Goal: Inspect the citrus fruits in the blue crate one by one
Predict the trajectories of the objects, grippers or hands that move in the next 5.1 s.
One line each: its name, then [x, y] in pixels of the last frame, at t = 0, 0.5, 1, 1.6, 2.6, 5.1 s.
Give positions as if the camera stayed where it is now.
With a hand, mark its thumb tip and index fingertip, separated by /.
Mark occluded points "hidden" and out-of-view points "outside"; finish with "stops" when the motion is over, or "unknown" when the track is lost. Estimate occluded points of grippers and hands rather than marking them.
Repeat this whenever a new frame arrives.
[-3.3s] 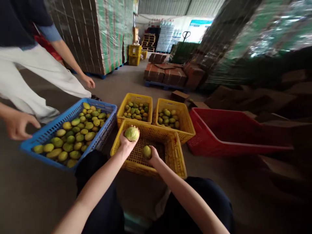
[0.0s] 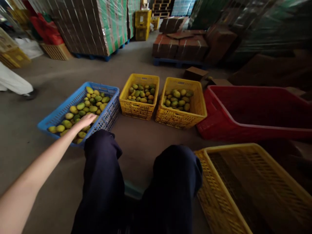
blue plastic crate of citrus: [82, 114] [83, 114] [84, 114] [87, 116] [106, 131] [151, 132]

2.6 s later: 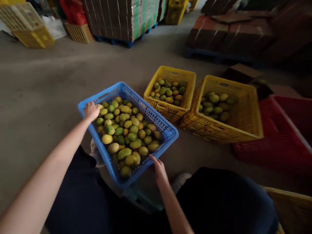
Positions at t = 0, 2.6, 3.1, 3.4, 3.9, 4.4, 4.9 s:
blue plastic crate of citrus: [127, 132] [184, 146] [184, 150] stops
yellow oval citrus: hidden hidden hidden hidden hidden [171, 125] [167, 131]
left hand: [99, 105]/[93, 104] [131, 121]/[127, 122] [137, 124]/[127, 120] [146, 146]/[145, 141] [152, 148]/[150, 146] [172, 124]/[173, 126] [162, 115]/[170, 121]

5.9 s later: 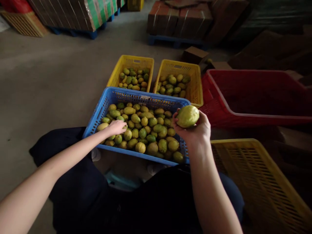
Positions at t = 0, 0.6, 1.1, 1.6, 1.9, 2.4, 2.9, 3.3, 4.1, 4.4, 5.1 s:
large yellow-green citrus: [188, 116] [178, 111] [154, 115] [152, 118] [153, 118] [150, 125] [149, 126] [156, 114] [151, 116] [151, 123] [155, 122]
light green citrus: hidden hidden [129, 111] [137, 115] [138, 116] [136, 119] [137, 119] [136, 109] [138, 112] [136, 122] [138, 117]
right hand: [196, 109]/[187, 107] [188, 101]/[181, 103] [146, 120]/[154, 109] [142, 123]/[154, 111] [144, 124]/[155, 112] [154, 112]/[145, 121] [154, 113]/[144, 128] [147, 122]/[162, 110] [153, 115]/[153, 116] [144, 123]/[149, 117] [142, 130]/[155, 115]

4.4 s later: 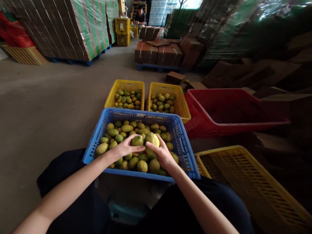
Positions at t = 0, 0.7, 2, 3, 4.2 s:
large yellow-green citrus: [152, 142] [156, 141] [153, 138] [154, 133] [148, 132]
light green citrus: [137, 142] [140, 137] [132, 136] [139, 132] [134, 131]
left hand: [146, 148]/[142, 139] [145, 148]/[144, 132] [128, 131]/[136, 132] [143, 142]/[139, 128] [136, 129]/[136, 130]
right hand: [146, 142]/[149, 136] [145, 150]/[154, 134] [156, 131]/[149, 135] [147, 139]/[154, 126] [154, 134]/[152, 133]

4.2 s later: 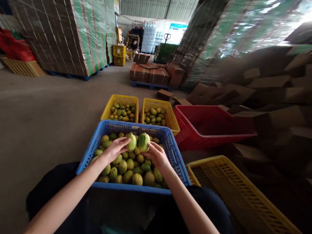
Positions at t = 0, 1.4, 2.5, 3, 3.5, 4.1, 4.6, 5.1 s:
large yellow-green citrus: [143, 142] [166, 145] hidden hidden hidden hidden hidden hidden
light green citrus: [130, 142] [126, 172] hidden hidden hidden hidden hidden hidden
dark green citrus: hidden hidden hidden hidden hidden [119, 150] [162, 146] [165, 145]
left hand: [132, 140]/[132, 140] [135, 166]/[135, 164] [124, 142]/[126, 149] [118, 151]/[115, 152] [114, 156]/[113, 154] [101, 160]/[101, 155] [114, 166]/[113, 163] unknown
right hand: [148, 144]/[146, 143] [171, 139]/[167, 136] unknown

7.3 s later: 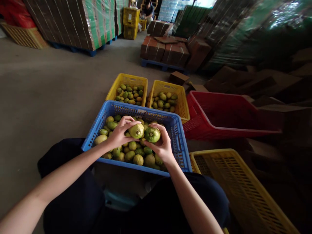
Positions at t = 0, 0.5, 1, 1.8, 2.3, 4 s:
left hand: [139, 139]/[140, 123] [135, 127]/[139, 126] [132, 127]/[139, 128] [135, 125]/[140, 132] [141, 139]/[140, 123] unknown
right hand: [144, 141]/[152, 128] [155, 128]/[152, 130] unknown

